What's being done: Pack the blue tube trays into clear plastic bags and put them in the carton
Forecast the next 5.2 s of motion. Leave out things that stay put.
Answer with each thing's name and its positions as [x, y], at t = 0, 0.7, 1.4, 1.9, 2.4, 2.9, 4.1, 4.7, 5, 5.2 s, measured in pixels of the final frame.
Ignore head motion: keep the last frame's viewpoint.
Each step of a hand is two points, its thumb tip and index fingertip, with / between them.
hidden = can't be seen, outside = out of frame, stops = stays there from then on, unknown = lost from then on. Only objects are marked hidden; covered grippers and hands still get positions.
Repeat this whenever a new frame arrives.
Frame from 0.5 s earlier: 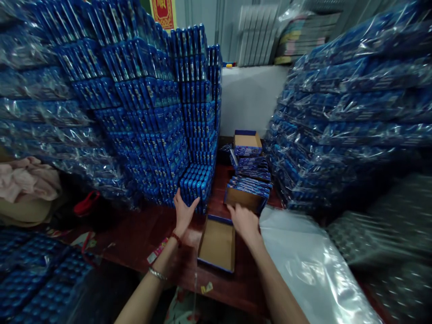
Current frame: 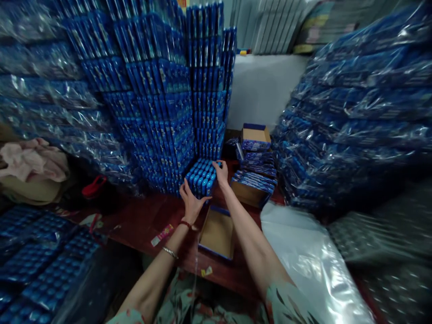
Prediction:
tray of blue tubes: [201, 177] [220, 225] [229, 227] [240, 231] [240, 231] [240, 231] [226, 261] [223, 278] stops
shallow blue cardboard box: [217, 233] [214, 243] [218, 250] [222, 253] [222, 253] [222, 253] [224, 279] hidden hidden hidden
clear plastic bag: [307, 261] [307, 261] [307, 261] [317, 265] [315, 262] [268, 226] [220, 205] [232, 207] [231, 210] [232, 212]
left hand: [211, 196]/[184, 179] [218, 251]/[194, 223] [211, 232]/[205, 217] [241, 245]/[235, 215] [268, 240]/[269, 246] [255, 222]/[259, 220] [200, 237]/[202, 236] [206, 234]/[207, 238] [207, 234]/[206, 237] [208, 240]/[206, 240]
right hand: [214, 163]/[216, 163] [235, 213]/[235, 207] [279, 270]/[280, 254] [295, 250]/[291, 259] [286, 257]/[284, 237] [272, 231]/[269, 224] [238, 231]/[236, 231] [243, 246]/[239, 241] [246, 244]/[245, 242] [247, 251]/[247, 245]

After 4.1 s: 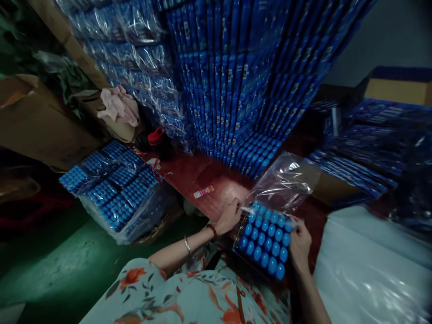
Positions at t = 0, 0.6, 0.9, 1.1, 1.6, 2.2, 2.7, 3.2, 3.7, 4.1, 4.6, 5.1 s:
tray of blue tubes: [265, 239] [257, 251] [257, 252] [257, 253] [259, 250] [264, 254] [262, 251] [253, 252] [280, 218] [312, 202] [301, 189] [296, 186]
shallow blue cardboard box: [260, 254] hidden hidden hidden hidden hidden hidden hidden [282, 240] [309, 215] [291, 204] [289, 204]
clear plastic bag: [282, 184] [290, 194] [286, 198] [287, 200] [289, 202] [292, 200] [281, 201] [260, 230] [284, 221] [311, 193] [302, 179] [289, 186]
left hand: [240, 207]/[243, 206] [248, 207]/[247, 210] [248, 206]/[246, 208] [248, 212]/[246, 211] [252, 209]/[248, 209] [263, 207]/[258, 208] [251, 219]/[249, 223] [223, 266]/[218, 270] [260, 211]/[257, 218] [289, 154]/[286, 158] [287, 137]/[282, 138] [285, 133]/[279, 138]
right hand: [291, 219]/[285, 217] [292, 236]/[286, 228] [298, 236]/[295, 232] [295, 242]/[296, 236] [297, 239]/[291, 236] [266, 217]/[265, 211] [293, 243]/[298, 248] [269, 312]/[264, 304] [325, 247]/[323, 256] [372, 177]/[380, 189] [366, 154]/[375, 149] [285, 144]/[277, 134]

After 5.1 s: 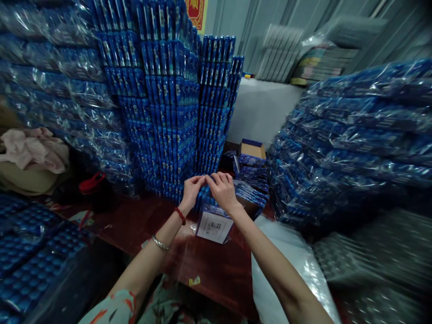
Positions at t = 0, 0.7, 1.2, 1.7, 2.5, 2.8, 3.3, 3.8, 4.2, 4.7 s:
tray of blue tubes: [216, 212] [214, 211] [216, 210] [216, 214] [211, 204] [213, 203] [214, 208] [218, 211] [216, 215] [202, 237]
shallow blue cardboard box: [215, 226] [214, 226] [215, 226] [215, 227] [212, 222] [212, 222] [215, 222] [218, 224] [216, 225] [205, 239]
clear plastic bag: [215, 212] [213, 212] [218, 207] [215, 214] [210, 208] [213, 207] [216, 214] [219, 216] [217, 220] [202, 238]
thin peel-off plastic strips: hidden hidden [263, 165] [280, 180] [317, 211] hidden hidden hidden hidden hidden
left hand: [208, 176]/[207, 179] [205, 181]/[206, 183] [202, 183]/[203, 187] [202, 185]/[205, 187] [194, 182]/[194, 186] [196, 180]/[195, 185] [202, 222]/[209, 225] [200, 232]/[209, 232] [197, 219]/[197, 221] unknown
right hand: [210, 182]/[205, 176] [206, 181]/[204, 182] [275, 159]/[267, 157] [205, 187]/[205, 187] [377, 203]/[370, 203] [220, 236]/[206, 220] [227, 227]/[226, 213] [243, 207]/[242, 219] [235, 211]/[230, 215] [220, 220]/[220, 224]

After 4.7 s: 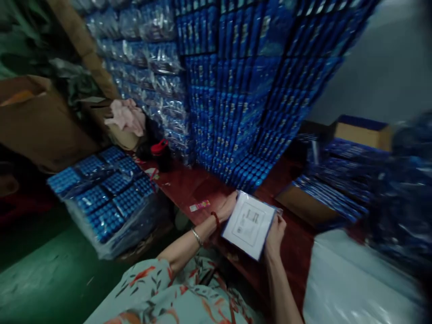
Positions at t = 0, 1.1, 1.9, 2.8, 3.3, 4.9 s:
tray of blue tubes: [249, 224] [181, 254] hidden [107, 171] hidden hidden
clear plastic bag: [249, 225] [181, 252] hidden [107, 171] hidden hidden
right hand: [274, 214]/[271, 217] [206, 222]/[201, 222] [183, 204]/[186, 189] [181, 202]/[185, 188] [233, 211]/[231, 206] unknown

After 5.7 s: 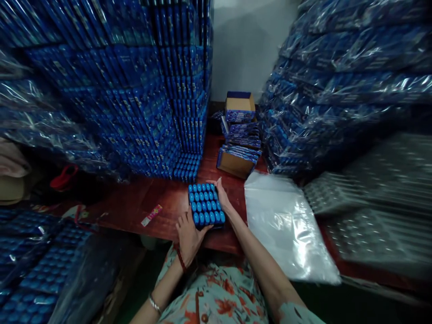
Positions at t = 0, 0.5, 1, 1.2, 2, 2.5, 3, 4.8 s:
thin peel-off plastic strips: hidden hidden hidden [195, 250] [239, 260] [235, 256] [231, 268] hidden
left hand: [210, 221]/[190, 206] [206, 194]/[198, 178] [209, 191]/[207, 182] [183, 219]/[190, 212] [209, 282]/[207, 288] [242, 264]/[237, 264] [231, 272]/[227, 281] unknown
right hand: [222, 176]/[206, 181] [276, 198]/[253, 194] [284, 283]/[283, 271] [232, 243]/[227, 239] [257, 273]/[256, 276] [236, 278]/[238, 282] [229, 274]/[233, 282] [230, 265]/[230, 266]

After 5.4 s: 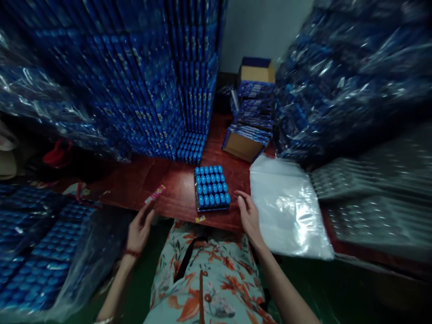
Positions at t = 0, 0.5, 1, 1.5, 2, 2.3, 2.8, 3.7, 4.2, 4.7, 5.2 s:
tray of blue tubes: [211, 187] [215, 195] [223, 195] [219, 196] [219, 196] [219, 196] [219, 196] [219, 196] [219, 196] [216, 198] [214, 234]
shallow blue cardboard box: [213, 205] [214, 214] [221, 216] [218, 217] [215, 217] [215, 217] [215, 217] [215, 217] [215, 217] [215, 219] hidden
clear plastic bag: [289, 207] [289, 207] [292, 208] [293, 210] [295, 210] [293, 209] [295, 209] [295, 196] [245, 140] [216, 155] [214, 176]
left hand: [155, 212]/[153, 202] [205, 190]/[197, 180] [225, 187]/[225, 175] [272, 184]/[279, 181] [255, 175]/[257, 178] [265, 197]/[267, 190] [258, 213]/[286, 191] [262, 172]/[267, 168] [213, 135]/[215, 133] [198, 173]/[199, 176] [195, 195]/[196, 199]
right hand: [237, 197]/[234, 192] [244, 204]/[240, 194] [284, 202]/[281, 207] [288, 176]/[283, 181] [267, 207]/[269, 196] [275, 199]/[276, 197] [285, 186]/[280, 193] [278, 173]/[273, 173] [271, 148]/[266, 149] [234, 173]/[229, 178] [233, 197]/[230, 201]

